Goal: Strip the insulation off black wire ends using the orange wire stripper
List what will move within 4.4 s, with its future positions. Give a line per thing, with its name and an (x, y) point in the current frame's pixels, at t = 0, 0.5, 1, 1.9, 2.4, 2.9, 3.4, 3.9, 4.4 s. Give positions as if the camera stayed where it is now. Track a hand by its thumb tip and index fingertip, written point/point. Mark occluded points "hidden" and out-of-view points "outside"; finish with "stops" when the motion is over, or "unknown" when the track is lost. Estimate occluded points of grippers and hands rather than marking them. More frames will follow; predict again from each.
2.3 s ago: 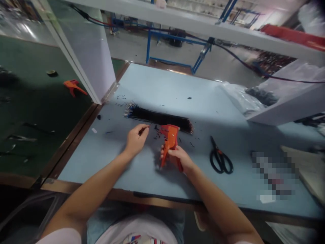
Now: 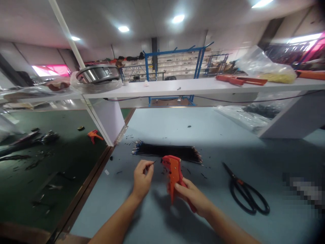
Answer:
orange wire stripper: (175, 175) (175, 175) (174, 176) (174, 176) (174, 176) (174, 176) (174, 176) (186, 164) (177, 171)
short black wire: (150, 164) (156, 166) (157, 166) (157, 166) (158, 168) (158, 168) (158, 169) (153, 164) (156, 164)
left hand: (152, 165)/(154, 164) (156, 167)/(157, 167) (155, 168)/(157, 166) (156, 169)/(157, 167) (157, 170)/(158, 168) (156, 170)/(158, 170) (156, 171)/(158, 173) (151, 167)/(152, 168) (154, 167)/(156, 166)
right hand: (174, 183)/(169, 180) (178, 184)/(169, 186) (176, 185)/(170, 188) (177, 187)/(170, 190) (176, 188)/(170, 192) (175, 187)/(170, 192) (176, 187)/(174, 194) (189, 171)/(183, 177) (180, 183)/(174, 183)

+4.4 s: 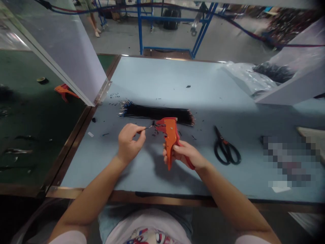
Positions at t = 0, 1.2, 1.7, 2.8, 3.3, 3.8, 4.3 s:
orange wire stripper: (171, 136) (169, 141) (170, 140) (156, 152) (163, 153) stops
short black wire: (147, 128) (150, 133) (150, 136) (147, 133) (161, 145) (161, 143) (164, 146)
left hand: (143, 132)/(146, 130) (148, 136)/(151, 135) (149, 137)/(150, 140) (145, 137)/(148, 135) (154, 146)/(156, 146) (154, 146)/(157, 146) (155, 147)/(155, 151)
right hand: (173, 147)/(165, 146) (170, 153)/(165, 155) (170, 151)/(169, 157) (159, 160)/(160, 149) (175, 144)/(171, 146) (169, 146)/(164, 140) (177, 144)/(176, 148)

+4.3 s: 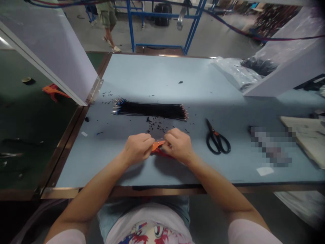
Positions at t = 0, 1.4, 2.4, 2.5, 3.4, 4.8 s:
orange wire stripper: (158, 147) (152, 148) (161, 134) (162, 136) stops
short black wire: (158, 140) (119, 115) (148, 131) (149, 135) (149, 138) hidden
left hand: (149, 141)/(150, 145) (119, 118)/(120, 119) (149, 134)/(148, 135) (151, 137)/(151, 136) (154, 139)/(155, 138) (154, 142)/(155, 138)
right hand: (171, 137)/(170, 141) (161, 151)/(163, 147) (168, 148)/(158, 146) (168, 151)/(159, 149) (171, 149)/(156, 148) (167, 145)/(161, 153)

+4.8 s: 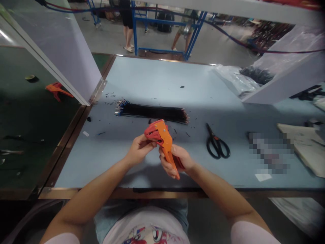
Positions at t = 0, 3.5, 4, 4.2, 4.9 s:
orange wire stripper: (165, 140) hidden (159, 149) (155, 148) (157, 137)
left hand: (158, 144)/(158, 141) (158, 149)/(156, 145) (157, 148)/(155, 145) (142, 134)/(143, 136) (126, 120)/(127, 119)

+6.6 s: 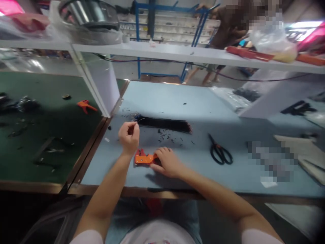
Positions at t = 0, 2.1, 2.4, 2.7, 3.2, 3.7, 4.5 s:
short black wire: (139, 121) hidden hidden (172, 151) (174, 150) (173, 152) (169, 145)
left hand: (136, 124)/(136, 125) (174, 157)/(172, 152) (173, 158)/(171, 153) (170, 155)/(170, 153) (169, 152)/(170, 151) (171, 158)/(170, 154) (166, 150)/(165, 147)
right hand: (151, 165)/(155, 156) (171, 125)/(170, 124) (170, 125)/(170, 124) (170, 123)/(170, 123) (172, 123)/(171, 122) (169, 127)/(167, 122) (171, 120)/(169, 119)

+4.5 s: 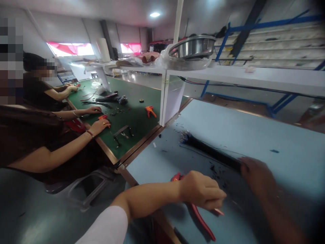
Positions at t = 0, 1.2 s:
orange wire stripper: (189, 200) (225, 190)
short black wire: (228, 197) (190, 143)
left hand: (222, 201)/(221, 196) (188, 144)/(189, 145)
right hand: (241, 163)/(236, 160) (220, 199)/(225, 193)

